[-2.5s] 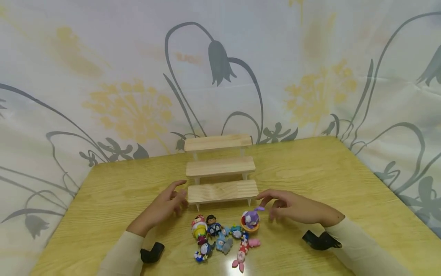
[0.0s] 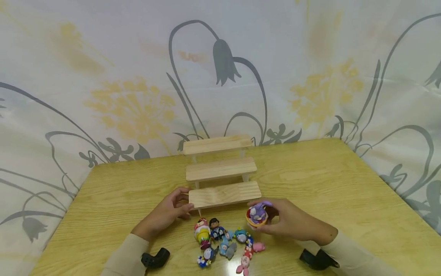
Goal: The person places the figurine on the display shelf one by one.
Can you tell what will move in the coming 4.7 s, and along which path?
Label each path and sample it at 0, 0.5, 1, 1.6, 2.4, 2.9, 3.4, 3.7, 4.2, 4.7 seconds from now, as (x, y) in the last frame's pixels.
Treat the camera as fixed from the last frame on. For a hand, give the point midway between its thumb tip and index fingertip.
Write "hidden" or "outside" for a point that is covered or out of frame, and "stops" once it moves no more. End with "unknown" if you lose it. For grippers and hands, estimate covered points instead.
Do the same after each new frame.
purple rabbit figurine: (257, 215) (251, 200) (247, 189) (239, 174) (225, 152) (212, 140) (203, 136) (201, 134) stops
right hand: (253, 216) (248, 200) (243, 191) (236, 174) (223, 154) (210, 142) (200, 138) stops

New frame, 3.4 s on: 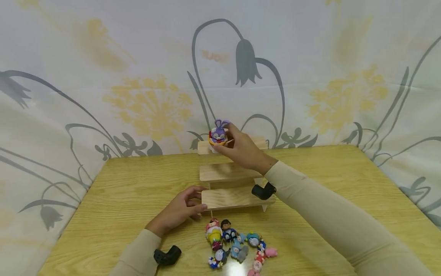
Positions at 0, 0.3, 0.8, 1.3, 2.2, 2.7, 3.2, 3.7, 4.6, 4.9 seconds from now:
right hand: (217, 138) (215, 137) (213, 137) (216, 136) (233, 171) (229, 194) (219, 214) (214, 231) stops

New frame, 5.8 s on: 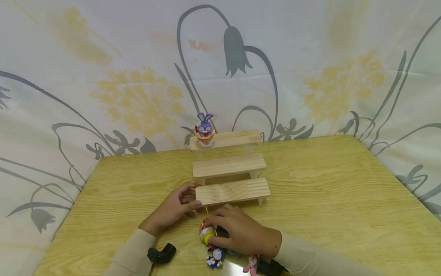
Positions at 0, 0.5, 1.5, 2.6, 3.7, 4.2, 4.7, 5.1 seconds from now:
pink bear ice cream figurine: (208, 234) (209, 234) (209, 235) (210, 233) (213, 205) (217, 195) (221, 186) (227, 174)
right hand: (206, 233) (206, 233) (211, 237) (212, 236) (218, 210) (220, 199) (225, 191) (232, 180)

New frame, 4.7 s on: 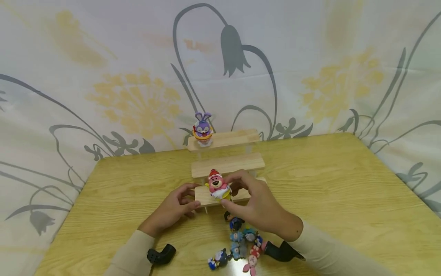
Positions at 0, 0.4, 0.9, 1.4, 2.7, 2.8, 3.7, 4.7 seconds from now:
pink bear ice cream figurine: (219, 186) (225, 174) (230, 159) (234, 142) (228, 127) stops
right hand: (223, 192) (231, 180) (233, 162) (233, 141) (228, 127) (228, 126) (225, 128) (240, 138)

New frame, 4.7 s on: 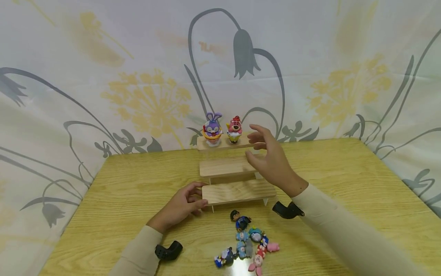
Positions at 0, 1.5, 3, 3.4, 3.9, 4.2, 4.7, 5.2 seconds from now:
right hand: (249, 139) (239, 194) (239, 216) (239, 218) (236, 218) (236, 217) (234, 219) (235, 222)

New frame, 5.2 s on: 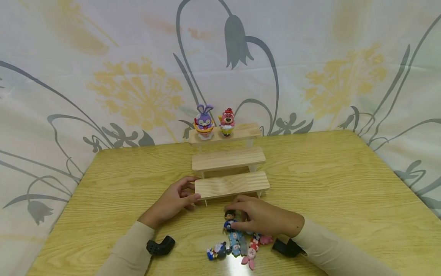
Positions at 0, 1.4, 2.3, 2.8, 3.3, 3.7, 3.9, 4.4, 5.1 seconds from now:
black-haired figurine in blue: (230, 222) (228, 224) (229, 218) (231, 205) (234, 195) (238, 190) (237, 190) (244, 177) (251, 144)
right hand: (228, 217) (227, 222) (227, 215) (230, 203) (233, 192) (237, 188) (237, 187) (244, 174) (251, 141)

